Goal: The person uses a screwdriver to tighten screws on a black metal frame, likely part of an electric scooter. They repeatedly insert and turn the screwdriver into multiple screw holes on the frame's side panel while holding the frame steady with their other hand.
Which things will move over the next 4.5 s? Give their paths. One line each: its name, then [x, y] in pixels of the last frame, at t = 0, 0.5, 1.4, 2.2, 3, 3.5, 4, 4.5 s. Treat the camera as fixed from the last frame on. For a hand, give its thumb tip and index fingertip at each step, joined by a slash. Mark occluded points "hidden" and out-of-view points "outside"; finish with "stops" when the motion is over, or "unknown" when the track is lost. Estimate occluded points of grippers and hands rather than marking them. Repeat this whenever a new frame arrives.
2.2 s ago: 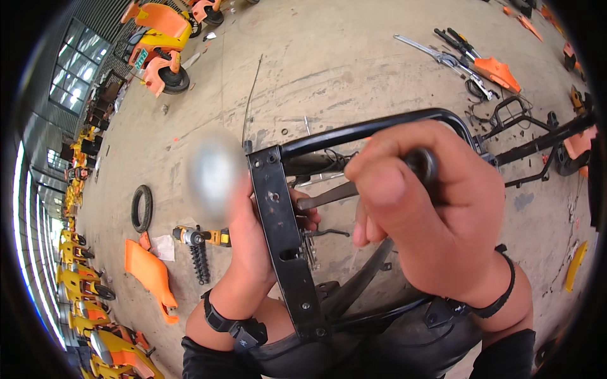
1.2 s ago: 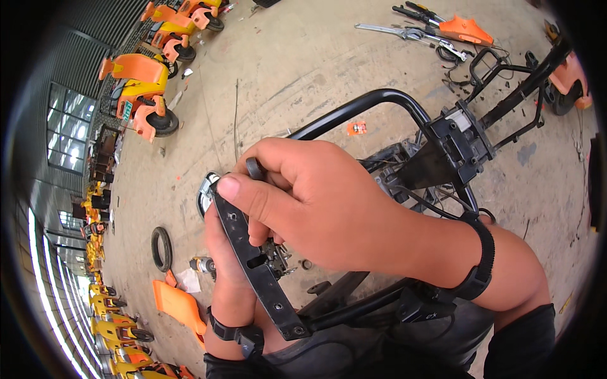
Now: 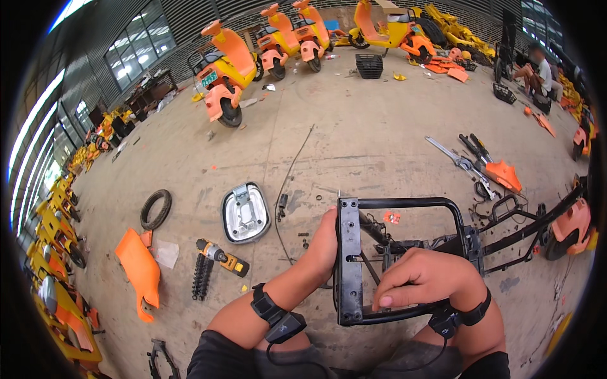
dark metal offset wrench: [373, 271] [371, 284] [363, 268] [376, 262] [389, 225] [387, 218] [391, 205] [363, 201]
black metal scooter frame: [465, 246] [468, 251] [481, 265] [473, 270] [458, 283] [459, 288] [461, 265] [481, 222]
left hand: [329, 204]/[356, 230] [330, 202]/[356, 225] [327, 198]/[349, 219] [336, 197]/[359, 219] [334, 204]/[352, 217] [283, 249]/[294, 253] [317, 221]/[340, 239] [315, 216]/[344, 238]
right hand: [381, 304]/[377, 303] [375, 322]/[374, 318] [359, 313]/[359, 305] [390, 286]/[384, 276] [382, 190]/[392, 207] [372, 225]/[373, 223] [390, 210]/[393, 207] [362, 209]/[363, 211]

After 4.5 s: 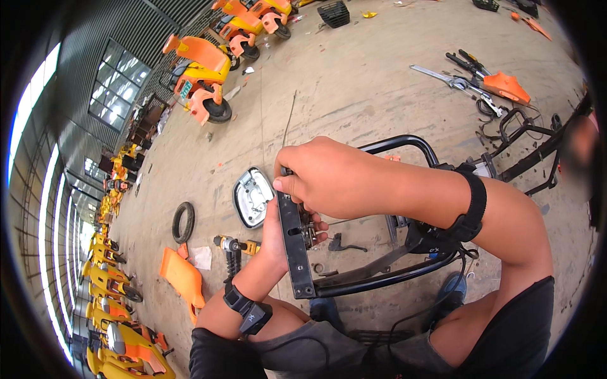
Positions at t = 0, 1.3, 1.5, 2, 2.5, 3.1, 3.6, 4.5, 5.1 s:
dark metal offset wrench: [286, 174] [301, 192] [301, 192] [301, 180] [315, 247] [333, 242] [312, 207] [320, 234] [324, 249]
black metal scooter frame: [436, 167] [422, 221] [419, 215] [448, 174] [451, 196] [450, 201] [451, 189] [453, 192] [454, 195]
right hand: [282, 184]/[295, 182] [288, 152]/[297, 163] [284, 148]/[297, 164] [295, 189]/[302, 186] [331, 283]/[337, 268] [343, 285]/[361, 270] [299, 182]/[319, 198] [304, 257]/[319, 243] [329, 288]/[352, 281]

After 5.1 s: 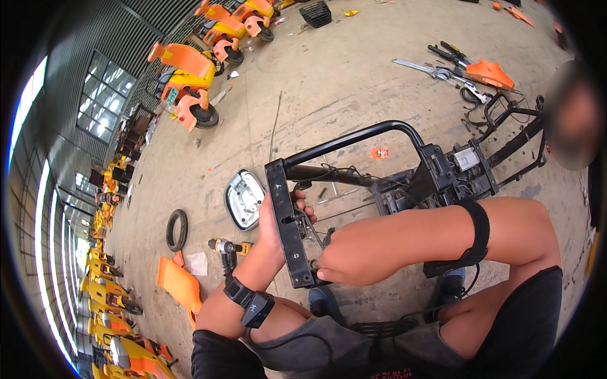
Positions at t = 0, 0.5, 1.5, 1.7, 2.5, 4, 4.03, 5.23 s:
dark metal offset wrench: [318, 238] [307, 212] hidden hidden [314, 223] [315, 237] [316, 237] hidden
black metal scooter frame: [441, 171] [434, 152] [438, 169] [439, 168] [441, 169] [439, 171] [440, 170] [444, 184]
left hand: [275, 188]/[299, 194] [275, 187]/[302, 192] [270, 190]/[300, 189] [277, 189]/[305, 189] [279, 185]/[299, 196] [281, 186]/[302, 195] [282, 185]/[303, 195] [312, 158]/[304, 163]
right hand: [326, 276]/[349, 269] [324, 209]/[325, 209] [292, 224]/[304, 217] [291, 224]/[306, 215] [324, 272]/[341, 247] [314, 289]/[341, 265] [314, 289]/[341, 265] [337, 268]/[371, 251]

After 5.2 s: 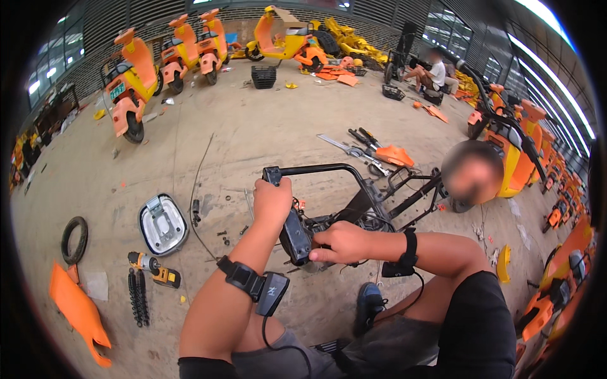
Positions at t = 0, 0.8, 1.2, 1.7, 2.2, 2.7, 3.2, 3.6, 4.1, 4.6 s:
dark metal offset wrench: hidden [305, 223] [299, 219] [304, 202] [310, 180] [310, 174] [309, 185] [308, 186] [299, 181] [298, 189]
black metal scooter frame: [374, 204] [377, 210] [384, 223] [375, 225] [359, 209] [370, 184] stops
left hand: [284, 178]/[265, 185] [278, 183]/[267, 179] [267, 197]/[263, 195] [247, 214]/[246, 223] [251, 192]/[275, 204] [245, 190]/[279, 211] [244, 196]/[270, 212] [243, 195]/[272, 209] stops
right hand: [310, 257]/[327, 250] [302, 245]/[317, 238] [300, 236]/[311, 235] [318, 198]/[315, 198] [299, 156]/[310, 178] [298, 172]/[298, 191] [306, 188]/[302, 195] [303, 187]/[300, 193] [295, 182]/[293, 188] [298, 172]/[295, 180]

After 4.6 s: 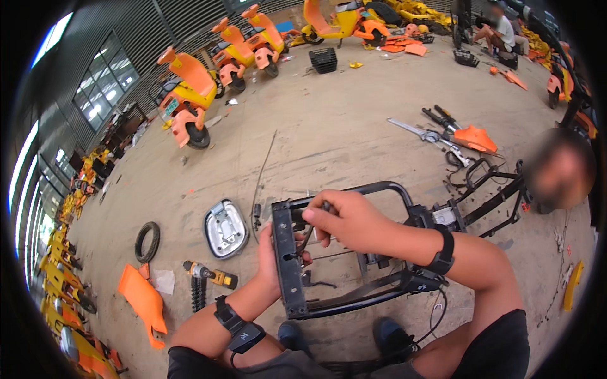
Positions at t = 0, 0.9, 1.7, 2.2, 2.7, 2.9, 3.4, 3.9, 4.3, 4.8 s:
dark metal offset wrench: [309, 232] [313, 214] [304, 215] [306, 256] [304, 265] [306, 269] [309, 270] [309, 272] [311, 274] [317, 262]
right hand: [306, 213]/[310, 218] [301, 221]/[304, 225] [292, 223]/[302, 227] [312, 294]/[312, 268] [319, 308]/[317, 279] [321, 310]/[318, 279] [325, 322]/[314, 282] [327, 325]/[316, 284] [328, 317]/[320, 299] [339, 287]/[329, 279]

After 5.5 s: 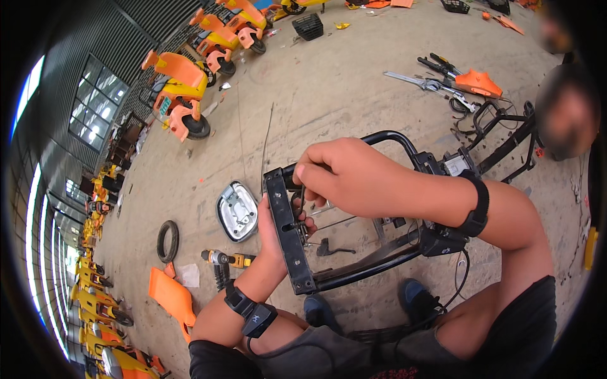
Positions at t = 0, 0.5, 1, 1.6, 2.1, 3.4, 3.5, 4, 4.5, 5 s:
dark metal offset wrench: [303, 192] [293, 187] [299, 178] [295, 178] [290, 184] [318, 244] [322, 244] [321, 227] [306, 190] [296, 186]
black metal scooter frame: [429, 166] [426, 159] [409, 200] [402, 202] [424, 158] [433, 179] [432, 179] [431, 179] [428, 166] [427, 161]
right hand: [302, 171]/[307, 182] [284, 145]/[289, 160] [299, 133]/[297, 151] [289, 130]/[293, 150] [274, 140]/[289, 160] [335, 288]/[348, 274] [338, 278]/[351, 267] [340, 260]/[346, 247] [301, 169]/[308, 175] [280, 154]/[294, 169]

